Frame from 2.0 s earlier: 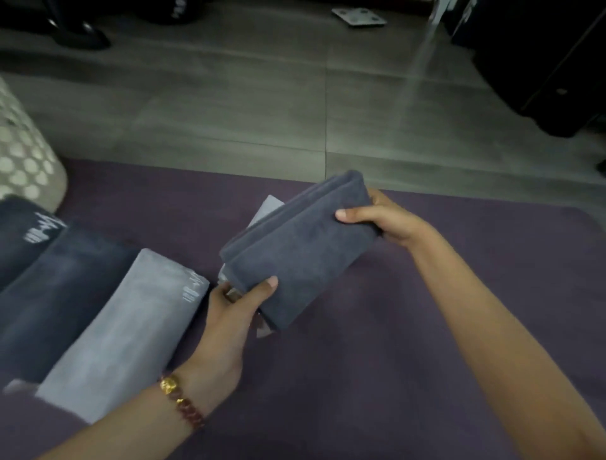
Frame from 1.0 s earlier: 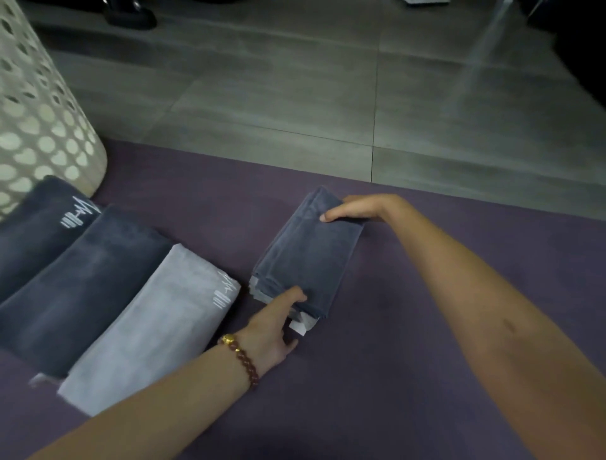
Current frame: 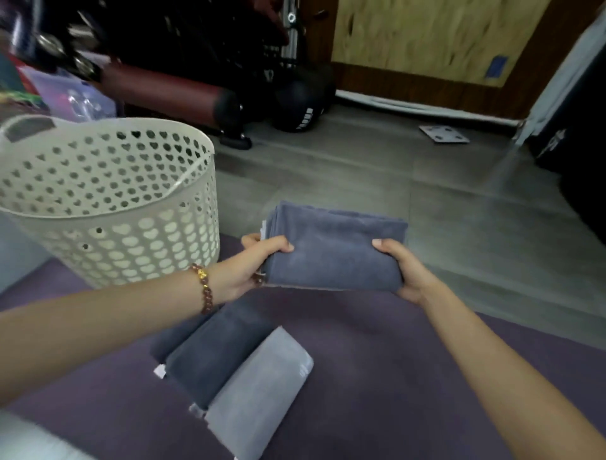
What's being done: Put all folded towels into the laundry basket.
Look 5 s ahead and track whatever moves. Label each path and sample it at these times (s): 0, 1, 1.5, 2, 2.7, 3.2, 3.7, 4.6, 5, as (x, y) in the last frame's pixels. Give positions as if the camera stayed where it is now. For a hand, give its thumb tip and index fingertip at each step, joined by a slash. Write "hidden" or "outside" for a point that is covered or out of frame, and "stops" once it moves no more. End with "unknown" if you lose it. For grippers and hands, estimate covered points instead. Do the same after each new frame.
folded dark gray towel bundle: (334, 248) (126, 184) (140, 224) (169, 248) (180, 254) stops
towel stack with light gray top: (259, 391) (259, 391) (259, 391) (259, 391) (259, 391) (259, 391) (265, 384) (272, 287) (273, 260)
left hand: (289, 240)/(275, 235) (83, 194)/(47, 180) (82, 206)/(92, 205) (136, 261)/(156, 255) (150, 197)/(141, 207) (228, 310)/(234, 325) (238, 393)/(252, 374) (240, 309)/(227, 285) (174, 279)/(207, 234)
right hand: (368, 241)/(356, 244) (115, 147)/(127, 151) (142, 210)/(151, 219) (177, 236)/(173, 228) (134, 145)/(124, 157) (257, 281)/(257, 273) (256, 366)/(276, 354) (284, 277)/(297, 233) (329, 300)/(313, 216)

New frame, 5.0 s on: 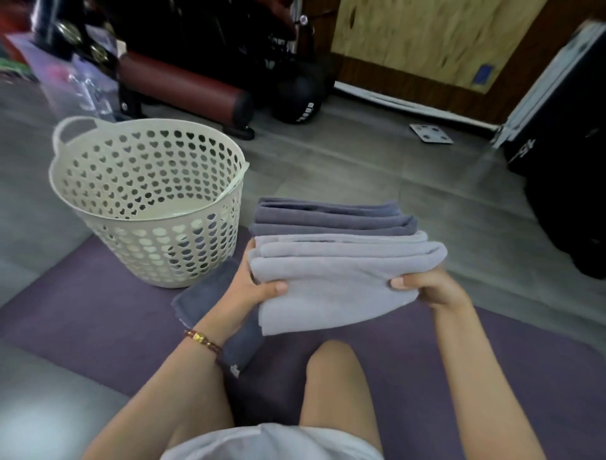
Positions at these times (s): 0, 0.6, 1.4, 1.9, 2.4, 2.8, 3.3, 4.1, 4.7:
towel stack with light gray top: (341, 275) (298, 272) (188, 140) (160, 185) (169, 210) (176, 214) (176, 207) (187, 204) (187, 204)
left hand: (296, 289)/(279, 249) (244, 254)/(245, 241) (157, 131)/(159, 146) (152, 195)/(148, 207) (164, 221)/(147, 235) (170, 224)/(163, 229) (174, 222)/(166, 251) (201, 241)/(185, 254) (186, 174)/(185, 170)
right hand: (388, 304)/(375, 256) (349, 261)/(340, 239) (204, 120)/(212, 123) (162, 169)/(170, 162) (171, 199)/(176, 196) (192, 201)/(199, 193) (208, 227)/(211, 223) (213, 233)/(204, 228) (174, 143)/(170, 146)

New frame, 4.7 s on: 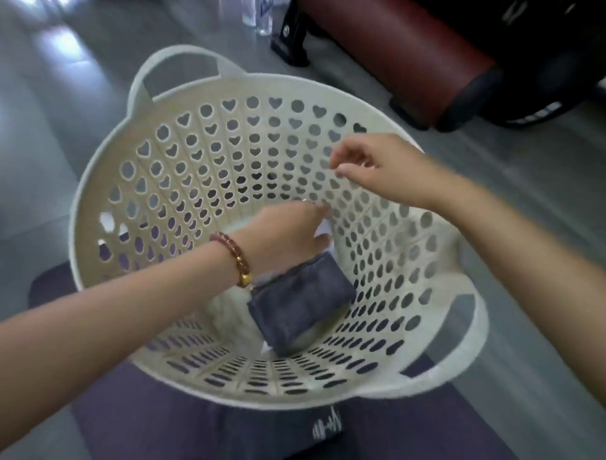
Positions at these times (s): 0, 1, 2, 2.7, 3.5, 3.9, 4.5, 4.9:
stack of plain dark gray towels: (322, 451) (299, 452) outside outside (276, 205) (289, 229) (290, 223) (286, 226)
left hand: (325, 229)/(327, 211) outside outside unknown
right hand: (334, 167)/(324, 169) outside/(355, 453) outside unknown

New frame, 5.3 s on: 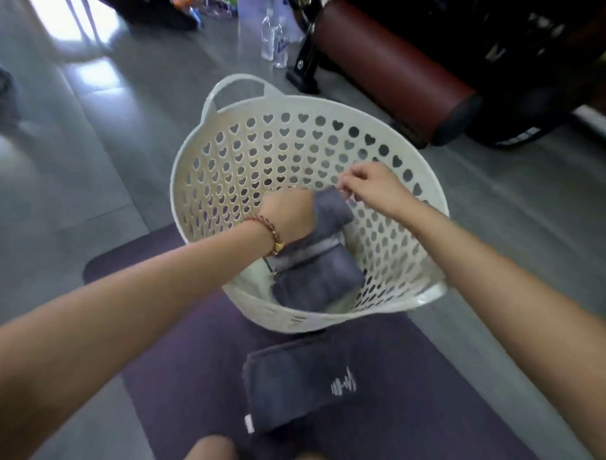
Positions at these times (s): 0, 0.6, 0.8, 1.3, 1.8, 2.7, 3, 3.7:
dark gray towel stack with white logo: (298, 381) (298, 381) (300, 384) (296, 390) outside (328, 278) (318, 280) (314, 273)
left hand: (310, 206)/(308, 199) (294, 417)/(295, 393) (282, 391)/(266, 355) (287, 392)/(250, 390) outside/(319, 418) (318, 261)/(308, 267) (310, 268)/(294, 270) (331, 295)/(330, 255)
right hand: (345, 180)/(338, 191) (384, 441)/(383, 424) (340, 388)/(362, 367) (315, 380)/(317, 379) outside (359, 249)/(364, 250) (343, 249)/(361, 228) (353, 267)/(333, 245)

